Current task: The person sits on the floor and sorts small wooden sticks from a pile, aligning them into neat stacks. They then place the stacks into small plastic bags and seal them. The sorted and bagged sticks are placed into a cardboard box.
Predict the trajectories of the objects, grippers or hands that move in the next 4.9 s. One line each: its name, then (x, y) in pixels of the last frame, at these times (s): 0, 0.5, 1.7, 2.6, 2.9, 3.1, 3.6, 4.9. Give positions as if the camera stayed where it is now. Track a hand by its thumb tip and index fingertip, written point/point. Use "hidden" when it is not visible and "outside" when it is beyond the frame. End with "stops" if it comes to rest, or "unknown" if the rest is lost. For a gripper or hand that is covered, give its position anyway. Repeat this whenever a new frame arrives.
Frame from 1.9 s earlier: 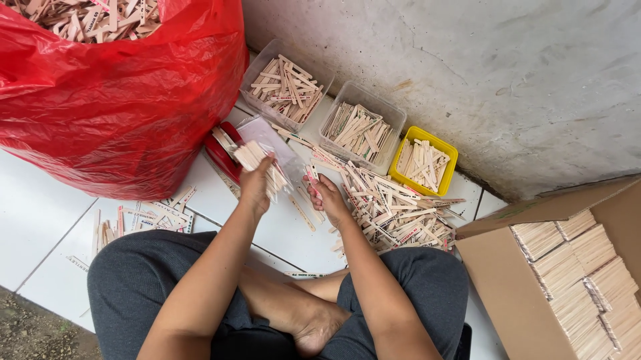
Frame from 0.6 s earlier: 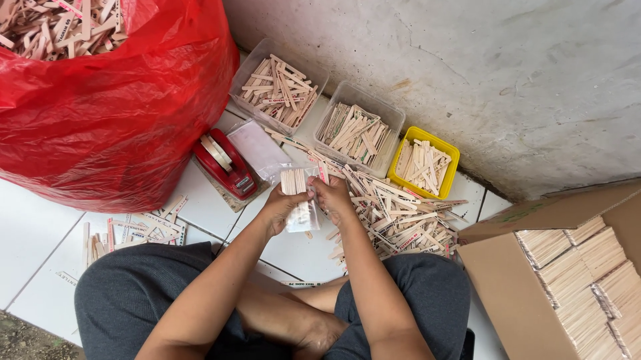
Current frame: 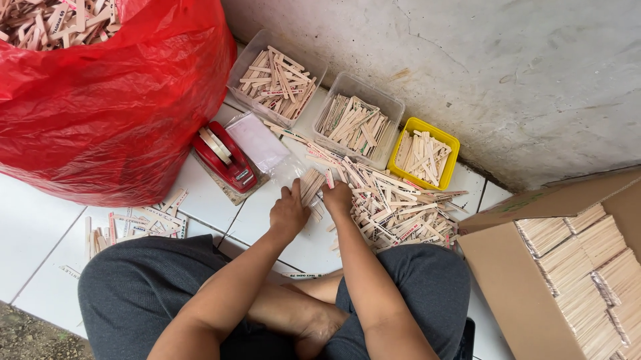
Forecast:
clear plastic bag of wooden sticks: (309, 187) (297, 202) stops
small bunch of pink-printed wooden sticks: (330, 180) (313, 175) (295, 169) stops
left hand: (307, 208)/(297, 184) (311, 174)/(303, 168) (294, 165)/(288, 157) (291, 167)/(283, 158) (286, 164)/(278, 154) (291, 166)/(282, 154) stops
right hand: (321, 187)/(325, 191) (308, 189)/(313, 164) (303, 173)/(302, 165) (297, 176)/(297, 167) (299, 175)/(300, 165) (296, 174)/(296, 164) (299, 176)/(300, 160) (301, 176)/(299, 165)

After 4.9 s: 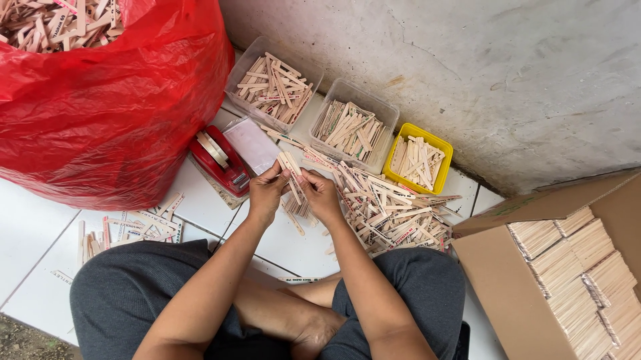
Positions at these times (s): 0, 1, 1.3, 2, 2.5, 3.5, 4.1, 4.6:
clear plastic bag of wooden sticks: (293, 204) (293, 204) (293, 204) (293, 204) (293, 204) (304, 195) (302, 193) (297, 192)
small bunch of pink-printed wooden sticks: (292, 175) (295, 181) (291, 181) (284, 181) (283, 180) (317, 189) stops
left hand: (290, 170)/(281, 157) (296, 172)/(291, 164) (293, 168)/(290, 165) (282, 165)/(274, 151) (284, 168)/(273, 152) (299, 197)/(295, 184) (312, 200)/(300, 191) (309, 201)/(296, 191)
right hand: (299, 179)/(297, 168) (296, 194)/(297, 192) (292, 199)/(302, 164) (288, 198)/(293, 172) (291, 196)/(290, 180) (311, 200)/(315, 200) (312, 195)/(314, 199) (315, 194)/(317, 196)

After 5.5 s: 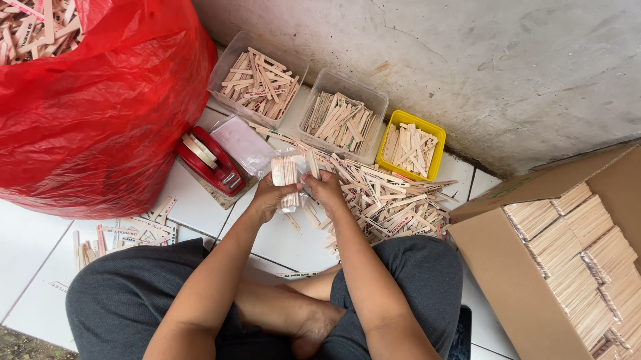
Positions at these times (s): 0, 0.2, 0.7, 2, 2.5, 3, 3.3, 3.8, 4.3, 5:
clear plastic bag of wooden sticks: (285, 179) (283, 176) (247, 157) (272, 165) (270, 163) (268, 166) (250, 157) (238, 154) stops
small bunch of pink-printed wooden sticks: (314, 168) (312, 166) (290, 189) (296, 185) hidden hidden hidden hidden hidden hidden
few black-printed wooden sticks: (311, 214) (311, 214) (311, 214) (311, 214) (311, 214) (311, 214) (311, 214) (311, 214) (286, 197) (285, 203)
left hand: (304, 186)/(293, 173) (299, 180)/(289, 169) (262, 152)/(247, 149) (304, 174)/(281, 162) (293, 174)/(274, 164) (300, 177)/(279, 163) (276, 164)/(254, 154) (263, 157)/(241, 151) stops
right hand: (301, 177)/(304, 178) (301, 175)/(303, 174) (299, 201)/(302, 209) (296, 210)/(303, 159) (291, 181)/(294, 176) (283, 193)/(282, 166) (304, 185)/(301, 172) (311, 192)/(310, 187) (299, 196)/(300, 193) (301, 208)/(303, 205)

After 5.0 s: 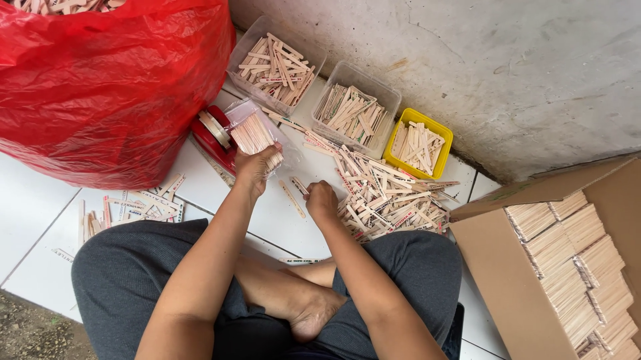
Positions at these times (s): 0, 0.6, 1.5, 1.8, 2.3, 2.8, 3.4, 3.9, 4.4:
few black-printed wooden sticks: (301, 188) (298, 189) (309, 174) (313, 172) (317, 168) (320, 170) (305, 171) (293, 170) (301, 168)
left hand: (282, 143)/(257, 137) (282, 143)/(256, 137) (280, 144)/(256, 138) (280, 146)/(256, 139) (281, 147)/(257, 139) (283, 146)/(258, 139) (281, 148)/(255, 138) (285, 148)/(258, 139) (297, 153)/(273, 141)
right hand: (307, 198)/(309, 195) (304, 195)/(305, 191) (312, 179)/(310, 171) (309, 174)/(305, 167) (315, 165)/(306, 169) (336, 157)/(312, 173) (314, 163)/(300, 177) (293, 178)/(287, 187) (301, 174)/(297, 181)

